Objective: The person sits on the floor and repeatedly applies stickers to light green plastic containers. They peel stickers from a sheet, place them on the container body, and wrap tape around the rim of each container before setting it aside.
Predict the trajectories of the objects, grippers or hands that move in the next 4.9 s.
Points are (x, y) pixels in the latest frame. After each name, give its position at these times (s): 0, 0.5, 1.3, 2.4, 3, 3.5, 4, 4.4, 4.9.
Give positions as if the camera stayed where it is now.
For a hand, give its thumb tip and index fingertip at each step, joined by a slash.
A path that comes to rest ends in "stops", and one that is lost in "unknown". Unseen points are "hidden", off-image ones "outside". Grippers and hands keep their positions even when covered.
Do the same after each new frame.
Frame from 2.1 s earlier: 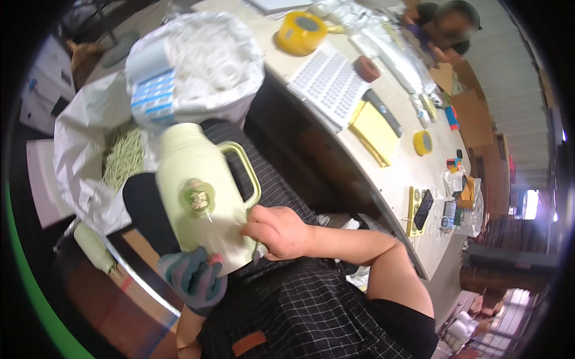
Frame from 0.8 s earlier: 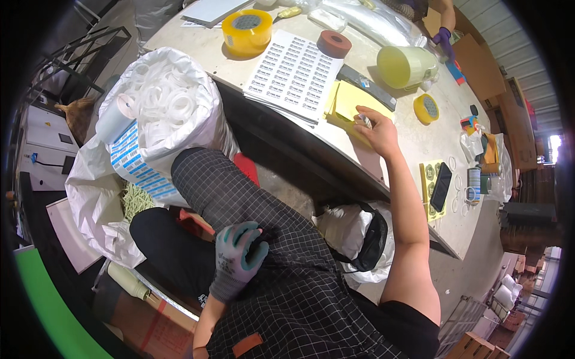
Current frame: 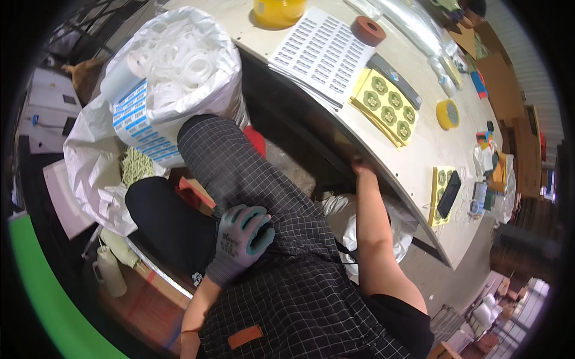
light green plastic jug: (119, 248) (119, 248) (129, 261) (164, 228) (157, 233) (97, 221) (175, 220) (174, 218) (166, 215)
translucent white sealing ring: hidden hidden hidden hidden hidden hidden hidden (211, 68) (161, 200)
light green plastic sprue stick: hidden (121, 279) hidden hidden (202, 244) hidden hidden hidden hidden
left hand: (274, 232)/(271, 217) (156, 227)/(139, 225) (136, 258)/(127, 262) (219, 254)/(178, 231) (194, 241)/(175, 234) (137, 223)/(89, 234) (213, 229)/(171, 204) (214, 227)/(167, 205) (204, 223)/(175, 207)
right hand: (368, 148)/(365, 145) (395, 108)/(401, 105) (248, 168)/(230, 148) (211, 244)/(171, 210) (178, 246)/(150, 220) (176, 130)/(152, 117) (223, 73)/(211, 69) (220, 72)/(210, 70) (182, 220)/(174, 209)

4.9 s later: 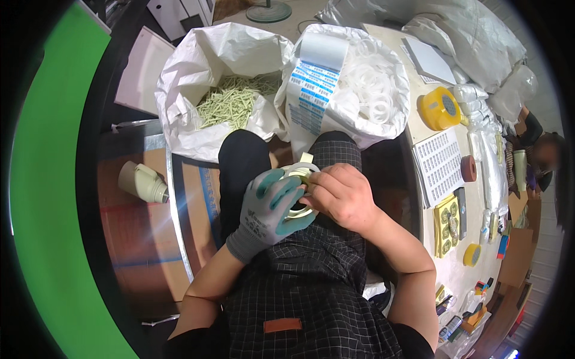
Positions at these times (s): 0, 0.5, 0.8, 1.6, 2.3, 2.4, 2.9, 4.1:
light green plastic jug: (297, 187) (291, 187) (297, 186) (295, 194) (307, 203) (319, 211) (297, 217) (305, 195)
translucent white sealing ring: (300, 172) (292, 179) (298, 177) (298, 184) hidden hidden hidden hidden
left hand: (307, 216)/(302, 187) (302, 211)/(293, 183) (294, 200)/(288, 184) (283, 194)/(283, 188) (305, 211)/(301, 185) (315, 228)/(311, 195) (290, 117)/(286, 101) (245, 147)/(239, 137)
right hand: (305, 202)/(310, 189) (303, 225)/(303, 206) (299, 224)/(309, 208) (294, 225)/(307, 213) (316, 239)/(338, 220) (340, 246)/(373, 215) (341, 257)/(347, 214) (326, 252)/(354, 202)

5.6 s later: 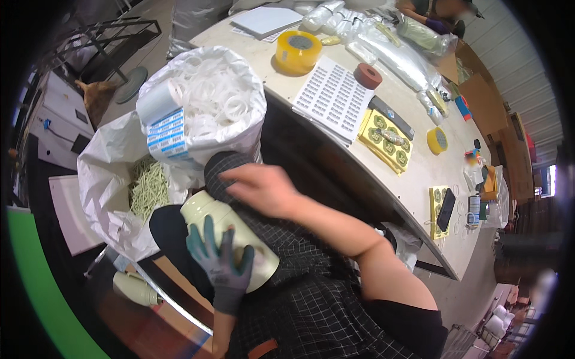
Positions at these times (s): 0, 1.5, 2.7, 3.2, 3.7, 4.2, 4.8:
light green plastic jug: (229, 241) (217, 232) (233, 235) (234, 236) (222, 247) (226, 246) (224, 221)
small craft knife: (392, 137) hidden (233, 212) (238, 204) (223, 235) (367, 164) (391, 142)
black logo sticker: hidden (336, 77) (232, 227) (231, 227) hidden hidden hidden
left hand: (244, 249)/(227, 229) (335, 152)/(336, 124) (250, 253)/(236, 247) (250, 250)/(236, 242) (183, 215)/(175, 200) (178, 204)/(179, 200) (374, 169)/(377, 142)
right hand: (241, 183)/(237, 171) (331, 73)/(343, 78) (233, 222)/(249, 212) (240, 209)/(258, 197) (223, 244)/(229, 219) (365, 154)/(363, 156) (382, 143)/(385, 139)

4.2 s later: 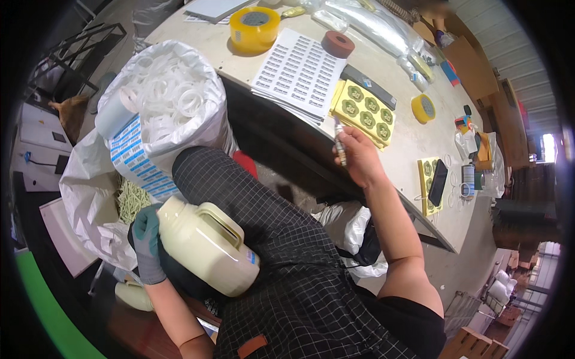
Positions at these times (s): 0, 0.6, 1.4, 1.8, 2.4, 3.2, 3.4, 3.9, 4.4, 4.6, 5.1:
light green plastic jug: (207, 246) (194, 226) (194, 226) (189, 232) (201, 236) (206, 234) (201, 237) (307, 76) (406, 68) stops
small craft knife: (340, 144) (366, 116) (376, 85) (250, 190) (223, 241) (235, 255) (230, 251) (318, 161) (375, 102) (368, 103) (376, 114)
green flower sticker: hidden (369, 102) (289, 141) (230, 174) (204, 240) (215, 237) (204, 245) (309, 52) hidden hidden hidden
left hand: (152, 213)/(154, 208) (353, 145)/(353, 115) (358, 158)/(356, 132) (274, 267)/(246, 249) (234, 271)/(209, 260) (230, 269)/(212, 252) (223, 275)/(205, 263) (263, 243)/(233, 222) (316, 126)/(308, 94) (313, 118)/(307, 91) (321, 121)/(314, 95)
right hand: (339, 131)/(337, 133) (359, 115)/(362, 110) (380, 96)/(376, 84) (256, 193)/(240, 181) (228, 247)/(203, 249) (243, 255)/(216, 246) (242, 266)/(211, 242) (338, 108)/(347, 88) (368, 105)/(379, 95) (360, 102)/(370, 90) (333, 47)/(336, 38)

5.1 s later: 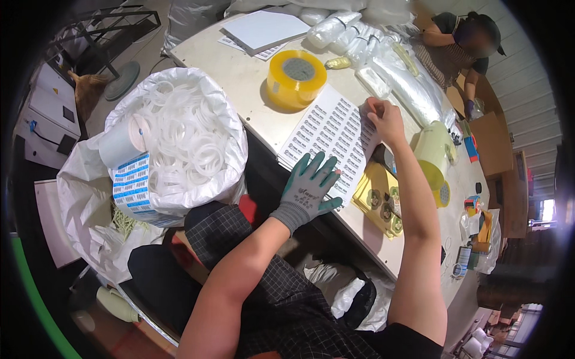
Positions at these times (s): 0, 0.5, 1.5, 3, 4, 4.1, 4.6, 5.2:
light green plastic jug: (118, 304) (118, 304) (118, 304) (120, 319) (187, 304) (187, 301) (131, 295) (186, 318)
reddish-brown tape roll: (374, 109) (333, 80) (338, 83) stops
light green plastic sprue stick: hidden hidden hidden (159, 343) (219, 326) (221, 322) hidden hidden
left hand: (339, 200)/(338, 170) (341, 200)/(337, 172) (342, 200)/(339, 168) (122, 325)/(123, 327) (217, 322)/(198, 311) (216, 318)/(199, 308) (157, 305)/(114, 321) (216, 326)/(162, 314)
right hand: (369, 113)/(374, 103) (333, 86)/(335, 75) (299, 106)/(295, 82) (223, 282)/(208, 266) (197, 310)/(179, 289) (196, 311)/(180, 288) (153, 307)/(123, 298) (201, 151)/(201, 144)

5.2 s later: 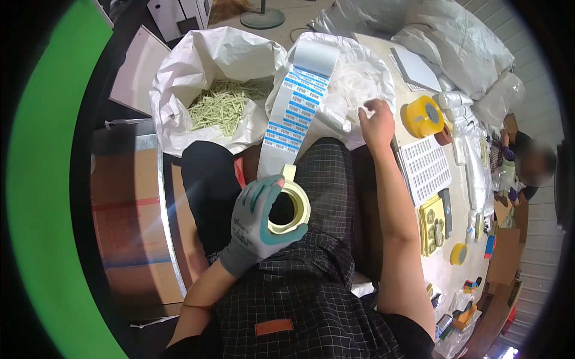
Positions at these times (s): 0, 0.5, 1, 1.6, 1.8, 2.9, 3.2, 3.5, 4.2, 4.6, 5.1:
light green plastic jug: (286, 203) (291, 193) (283, 190) (282, 194) (291, 195) (303, 218) (302, 205) (288, 217) (285, 216) (290, 211) (287, 204)
translucent white sealing ring: hidden (363, 119) (283, 183) (277, 186) (284, 188) hidden hidden hidden hidden hidden hidden
small blue barcode sticker: hidden hidden hidden hidden hidden hidden hidden hidden hidden (251, 137) (251, 184)
left hand: (301, 228)/(277, 181) (306, 218)/(287, 171) (291, 216)/(282, 196) (281, 214)/(275, 187) (273, 194)/(269, 183) (302, 242)/(299, 214) (292, 141)/(281, 118) (270, 139)/(266, 124) (262, 130)/(263, 118) (246, 146)/(243, 137) (241, 187)/(242, 185)
right hand: (361, 110)/(364, 106) (360, 119)/(364, 118) (292, 221)/(295, 199) (284, 232)/(291, 214) (281, 232)/(295, 217) (331, 249)/(351, 216) (338, 251)/(347, 212) (321, 258)/(323, 218) (317, 262)/(328, 212) (317, 258)/(335, 210) (307, 255)/(331, 210)

